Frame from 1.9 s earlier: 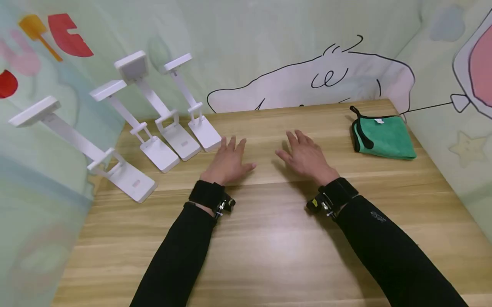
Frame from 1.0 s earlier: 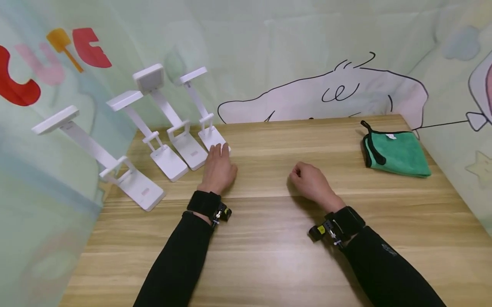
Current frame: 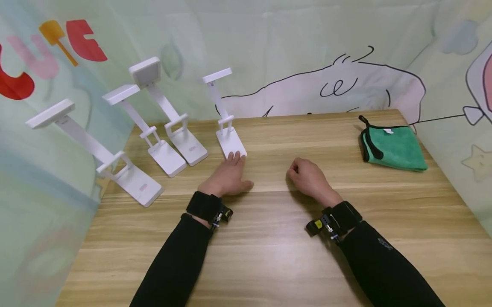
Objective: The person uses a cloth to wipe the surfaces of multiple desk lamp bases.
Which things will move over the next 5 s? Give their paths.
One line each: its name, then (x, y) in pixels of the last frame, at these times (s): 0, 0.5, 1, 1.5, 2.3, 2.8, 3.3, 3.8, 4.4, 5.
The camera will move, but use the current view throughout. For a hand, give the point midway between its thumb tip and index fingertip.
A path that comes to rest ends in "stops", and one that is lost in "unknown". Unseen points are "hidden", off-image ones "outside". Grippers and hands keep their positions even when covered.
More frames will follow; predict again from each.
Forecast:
white folding desk lamp: (225, 119) (249, 128) (257, 133) (257, 133) (263, 136) stops
left hand: (254, 169) (270, 182) (270, 180) (264, 174) (266, 177) (266, 179) (268, 181) unknown
right hand: (296, 171) (297, 172) (297, 173) (297, 173) (297, 174) (297, 174) (297, 174) (297, 175) (315, 165) (344, 151)

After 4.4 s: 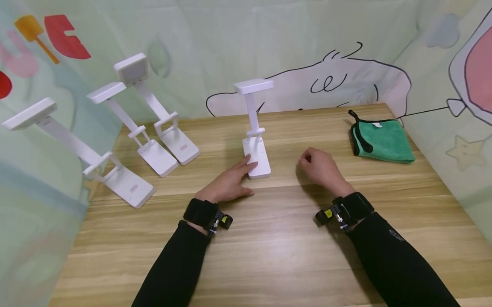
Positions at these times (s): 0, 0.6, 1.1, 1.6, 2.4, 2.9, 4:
green cloth with black trim: (381, 140) (381, 140) (384, 139) (379, 138) (317, 151) (311, 157) (300, 155)
right hand: (307, 161) (335, 146) (362, 142) (366, 147) (321, 160) (317, 157) (310, 154)

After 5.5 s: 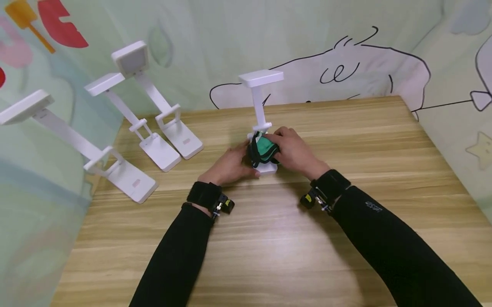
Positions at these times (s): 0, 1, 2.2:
green cloth with black trim: (264, 149) (268, 149) (281, 146)
right hand: (275, 146) (279, 145) (283, 139)

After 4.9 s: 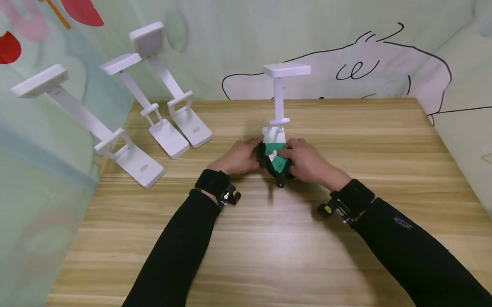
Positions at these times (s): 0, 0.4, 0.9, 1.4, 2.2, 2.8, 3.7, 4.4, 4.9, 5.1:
green cloth with black trim: (276, 160) (283, 152) (272, 161) (304, 148) (292, 165) (265, 164) (281, 162) (279, 157) (299, 146) (283, 149)
right hand: (289, 159) (298, 151) (286, 161) (312, 148) (300, 174) (284, 167) (302, 164) (295, 163) (314, 154) (291, 156)

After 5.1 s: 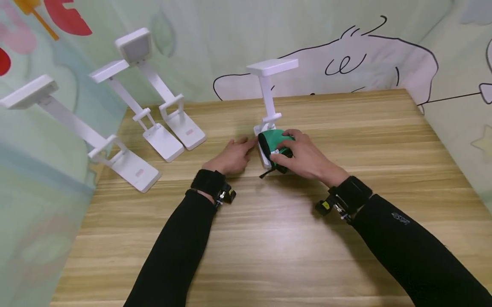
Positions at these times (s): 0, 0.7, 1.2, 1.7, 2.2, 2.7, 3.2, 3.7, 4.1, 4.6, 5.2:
green cloth with black trim: (274, 147) (291, 140) (272, 161) (288, 149) (269, 153) (234, 136) (251, 138) (256, 165) (239, 137) (258, 147) (278, 148)
left hand: (260, 146) (261, 145) (261, 146) (267, 133) (280, 151) (243, 131) (258, 136) (264, 163) (248, 134) (264, 146) (282, 153)
right hand: (282, 153) (297, 144) (279, 166) (297, 144) (277, 148) (286, 152) (279, 155) (280, 156) (282, 154) (281, 154) (284, 158)

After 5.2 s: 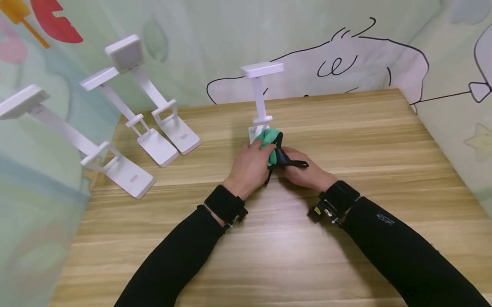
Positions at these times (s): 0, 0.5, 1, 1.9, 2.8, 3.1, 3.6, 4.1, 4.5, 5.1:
white folding desk lamp: (262, 119) (262, 119) (262, 119) (262, 119) (266, 120) (279, 118) (303, 110) (322, 104) (337, 99) (358, 94)
green cloth with black trim: (271, 151) (241, 157) (253, 158) (255, 161) (238, 166) stops
left hand: (275, 155) (247, 152) (258, 156) (256, 165) (242, 170) stops
right hand: (278, 160) (277, 156) (277, 158) (279, 155) (272, 159) (286, 157) (308, 151) (323, 146) (334, 144) (351, 139)

